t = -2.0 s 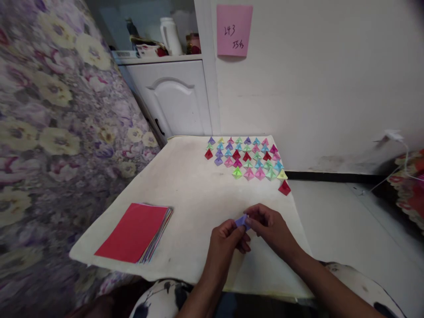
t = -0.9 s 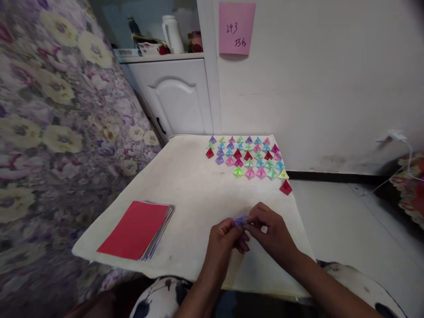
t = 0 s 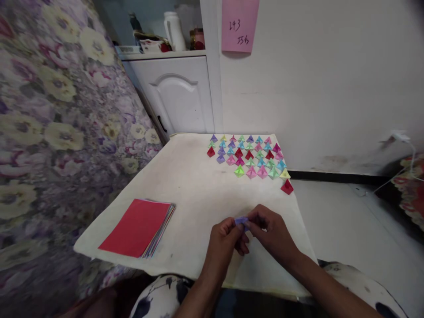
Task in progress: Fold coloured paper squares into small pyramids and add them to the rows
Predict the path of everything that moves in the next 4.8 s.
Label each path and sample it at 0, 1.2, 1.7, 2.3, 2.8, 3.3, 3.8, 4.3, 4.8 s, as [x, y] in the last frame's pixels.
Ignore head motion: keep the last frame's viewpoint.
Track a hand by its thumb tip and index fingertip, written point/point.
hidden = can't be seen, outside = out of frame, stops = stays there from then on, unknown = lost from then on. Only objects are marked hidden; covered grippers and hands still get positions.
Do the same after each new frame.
left hand: [244, 224]/[246, 233] [237, 226]/[241, 232] [237, 218]/[239, 229] [246, 228]/[243, 234] [244, 227]/[243, 234] [244, 225]/[244, 234] [242, 223]/[240, 229] [242, 225]/[242, 224] [244, 225]/[246, 218]
right hand: [248, 223]/[250, 225] [245, 231]/[237, 236] [247, 228]/[238, 230] [244, 220]/[248, 226] [246, 220]/[249, 225] [247, 222]/[251, 223] [246, 222]/[251, 225] [243, 224]/[246, 227] [242, 227]/[241, 224]

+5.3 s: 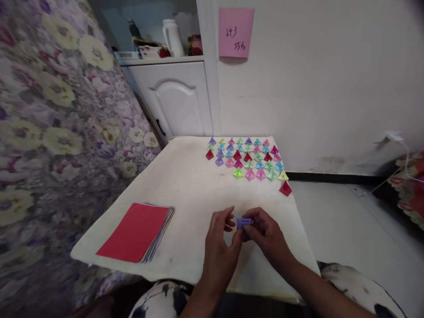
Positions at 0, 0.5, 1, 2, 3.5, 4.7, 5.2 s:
purple folded paper pyramid: [244, 223] [239, 208] [239, 208] [202, 206] [232, 211] [240, 211] [240, 210]
left hand: [240, 230]/[236, 209] [237, 230]/[241, 228] [200, 209]/[200, 205] [195, 209]/[203, 203] [228, 212]/[226, 211] [233, 207]/[236, 207] [234, 212]/[238, 204]
right hand: [244, 226]/[245, 221] [246, 229]/[243, 230] [259, 211]/[257, 212] [249, 221]/[245, 221] [239, 213]/[239, 211] [249, 211]/[251, 211] [249, 210]/[251, 210]

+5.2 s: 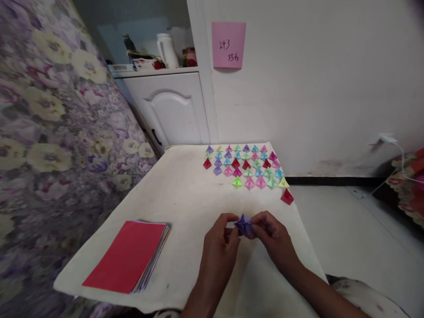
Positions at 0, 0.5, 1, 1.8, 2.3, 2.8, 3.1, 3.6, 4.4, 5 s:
purple folded paper pyramid: [243, 226] [245, 229] [244, 229] [239, 230] [239, 232] [239, 232] [241, 231] [242, 233] [245, 240] [244, 241]
left hand: [237, 229]/[240, 219] [237, 236]/[245, 231] [238, 234]/[240, 234] [233, 236]/[237, 222] [235, 238]/[239, 225] [235, 236]/[235, 222] [235, 235]/[240, 232] [236, 237]/[241, 238] [237, 242]/[243, 243] [238, 244]/[242, 245]
right hand: [253, 225]/[255, 226] [252, 227]/[253, 227] [252, 226]/[253, 227] [249, 233]/[248, 235] [248, 231]/[248, 231] [248, 230]/[249, 231] [247, 229]/[249, 231] [247, 233]/[249, 232] [256, 240]/[249, 239] [255, 242]/[247, 242]

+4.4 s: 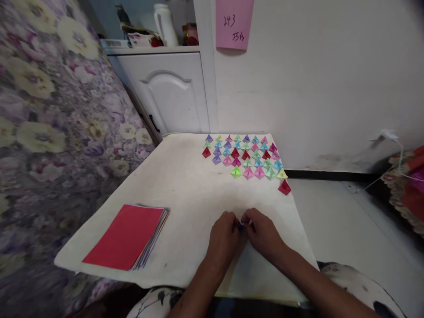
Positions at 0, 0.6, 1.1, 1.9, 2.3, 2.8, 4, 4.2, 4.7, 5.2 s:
purple folded paper pyramid: [240, 226] [239, 227] [238, 229] [232, 231] [233, 232] [236, 231] [235, 231] [234, 232] [236, 232] [236, 235]
left hand: [232, 228]/[238, 229] [233, 230]/[237, 231] [232, 231]/[235, 232] [223, 230]/[231, 228] [225, 230]/[232, 232] [226, 230]/[233, 231] [227, 236]/[234, 232] [226, 236]/[233, 234] [227, 236]/[233, 233] [227, 229]/[233, 228]
right hand: [250, 226]/[244, 225] [250, 228]/[242, 228] [246, 230]/[239, 227] [237, 229]/[235, 233] [239, 230]/[235, 234] [238, 232]/[236, 233] [236, 231]/[237, 233] [237, 230]/[237, 234] [239, 231]/[238, 236] [252, 225]/[246, 220]

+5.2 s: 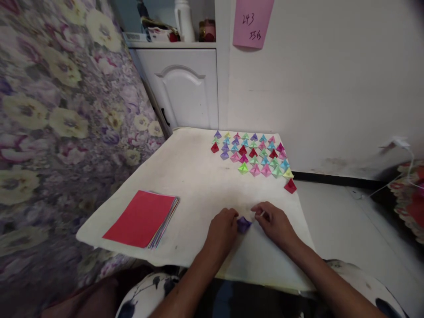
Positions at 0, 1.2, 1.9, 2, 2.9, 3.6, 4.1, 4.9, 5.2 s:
purple folded paper pyramid: [243, 224] [240, 220] [250, 215] [250, 212] [247, 207] [248, 211] [246, 211] [246, 217] [250, 219]
left hand: [235, 218]/[240, 218] [234, 217]/[241, 217] [246, 204]/[257, 205] [244, 202]/[254, 201] [242, 200]/[251, 194] [245, 202]/[256, 199] [240, 198]/[249, 201] [243, 206]/[248, 207] [248, 207]/[256, 208]
right hand: [258, 217]/[252, 212] [247, 220]/[245, 222] [257, 215]/[248, 210] [259, 214]/[252, 209] [253, 220]/[245, 216] [252, 221]/[246, 223] [248, 225]/[240, 223] [257, 222]/[247, 209] [257, 221]/[248, 215]

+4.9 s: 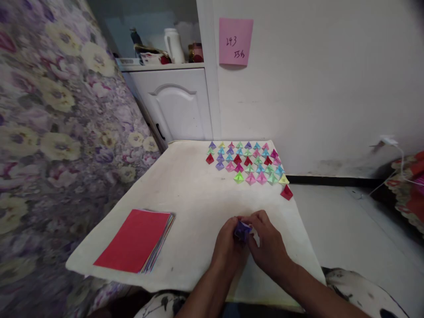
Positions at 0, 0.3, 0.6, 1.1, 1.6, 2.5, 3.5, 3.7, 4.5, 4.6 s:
left hand: [239, 219]/[244, 220] [243, 220]/[252, 221] [243, 217]/[254, 220] [240, 238]/[247, 229] [240, 237]/[248, 231] [244, 236]/[249, 229] [240, 232]/[246, 236] [240, 233]/[245, 235] stops
right hand: [254, 235]/[243, 222] [254, 234]/[245, 229] [251, 233]/[245, 232] [251, 234]/[248, 232] [250, 231]/[249, 230] [251, 233]/[249, 229] [251, 236]/[246, 228] stops

